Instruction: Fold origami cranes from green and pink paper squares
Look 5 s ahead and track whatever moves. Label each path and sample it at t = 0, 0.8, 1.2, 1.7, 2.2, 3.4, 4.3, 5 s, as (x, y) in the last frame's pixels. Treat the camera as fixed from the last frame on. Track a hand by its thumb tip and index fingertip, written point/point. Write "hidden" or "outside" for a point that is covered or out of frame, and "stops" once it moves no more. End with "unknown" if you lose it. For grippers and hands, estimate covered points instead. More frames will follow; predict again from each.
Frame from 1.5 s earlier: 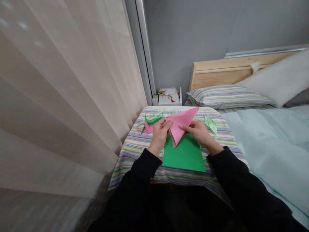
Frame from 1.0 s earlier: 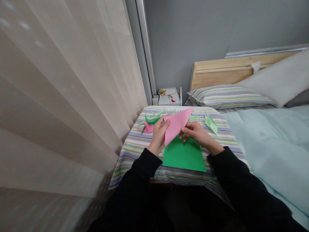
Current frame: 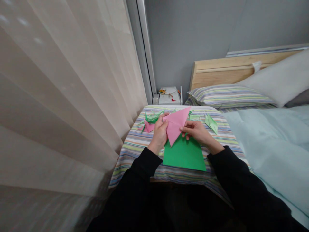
large pink origami paper: (176, 123) (180, 124) (179, 123) (179, 125) (180, 136) (181, 139) (184, 126) (190, 125)
left hand: (171, 119)/(168, 114) (172, 119)/(170, 116) (171, 119)/(171, 116) (172, 121)/(170, 117) (179, 124)/(176, 117) (182, 127)/(184, 123) (176, 122)/(175, 115) (179, 125)/(178, 119)
right hand: (177, 130)/(182, 132) (179, 124)/(184, 128) (180, 124)/(184, 127) (183, 123)/(190, 110) (180, 122)/(179, 122) (181, 124)/(185, 126) (182, 126)/(186, 118) (184, 124)/(185, 123)

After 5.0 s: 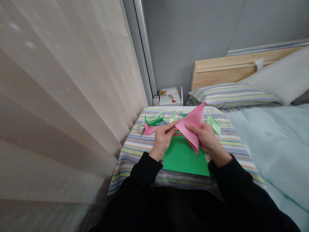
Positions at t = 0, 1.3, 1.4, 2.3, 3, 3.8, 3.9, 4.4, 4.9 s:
large pink origami paper: (191, 127) (189, 130) (187, 129) (190, 132) (187, 152) (186, 156) stops
left hand: (180, 127)/(179, 121) (177, 126)/(175, 123) (174, 125)/(173, 122) (184, 131)/(179, 130) (185, 131)/(183, 134) (181, 127)/(180, 131) (180, 126)/(180, 131) (182, 129)/(181, 132) (182, 129)/(181, 134)
right hand: (185, 126)/(186, 125) (193, 120)/(197, 123) (193, 120)/(197, 122) (186, 125)/(188, 127) (177, 140)/(180, 141) (175, 144)/(178, 146) (175, 144)/(178, 147) (176, 137)/(181, 141) (176, 137)/(182, 142)

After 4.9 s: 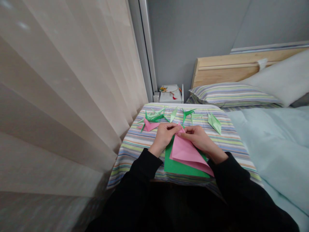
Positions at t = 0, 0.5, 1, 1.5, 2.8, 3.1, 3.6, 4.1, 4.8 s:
large pink origami paper: (186, 151) (186, 155) (195, 131) (189, 124) (185, 126) (185, 126) (185, 125) (189, 123) (187, 132)
left hand: (184, 126)/(182, 131) (176, 122)/(176, 124) (181, 124)/(182, 122) (177, 122)/(174, 121) (175, 120)/(172, 120) (175, 120)/(172, 119) (175, 121)/(172, 118) (179, 124)/(176, 122) (192, 107)/(190, 110)
right hand: (177, 134)/(183, 139) (175, 140)/(184, 144) (199, 115)/(199, 122) (184, 125)/(185, 124) (182, 128)/(183, 129) (182, 128)/(183, 130) (182, 127)/(182, 129) (187, 123)/(186, 124) (186, 132)/(189, 136)

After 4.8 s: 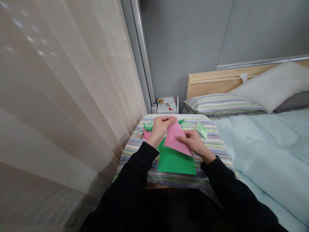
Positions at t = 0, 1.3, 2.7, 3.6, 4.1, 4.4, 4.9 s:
large pink origami paper: (176, 138) (181, 146) (175, 163) (175, 165) stops
left hand: (178, 118)/(177, 120) (156, 122)/(156, 124) (175, 156)/(173, 151) (182, 158)/(171, 149) (182, 158)/(173, 150) stops
right hand: (175, 137)/(178, 141) (192, 150)/(196, 153) (187, 154)/(188, 157) (186, 155)/(190, 162) (184, 157)/(186, 162) stops

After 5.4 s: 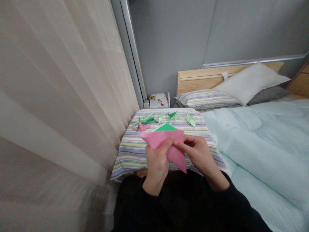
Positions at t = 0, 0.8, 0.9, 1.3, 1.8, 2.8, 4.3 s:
large pink origami paper: (170, 145) (178, 146) (180, 145) (181, 144) (178, 146) (175, 146) (174, 136)
left hand: (174, 137)/(167, 135) (153, 126)/(152, 124) (146, 124)/(145, 123) (161, 133)/(159, 134) (152, 129)/(154, 135) (171, 141)/(169, 144) (168, 134)/(168, 138)
right hand: (174, 141)/(176, 148) (183, 144)/(184, 148) (186, 144)/(186, 148) (187, 144)/(187, 146) (184, 147)/(184, 150) (187, 137)/(186, 140) (175, 137)/(176, 141)

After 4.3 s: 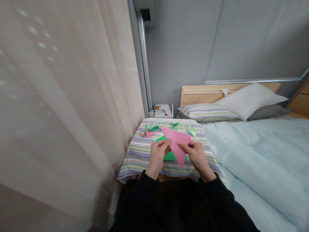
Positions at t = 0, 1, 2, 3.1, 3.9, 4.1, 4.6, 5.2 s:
large pink origami paper: (177, 142) (174, 137) (169, 123) (178, 134) (165, 134) (164, 135) (171, 133) (173, 130)
left hand: (173, 139)/(172, 143) (160, 124)/(159, 127) (169, 128)/(167, 132) (164, 128)/(164, 134) (163, 128)/(167, 128) (161, 128)/(168, 129) (168, 137)/(166, 139) (161, 132)/(163, 130)

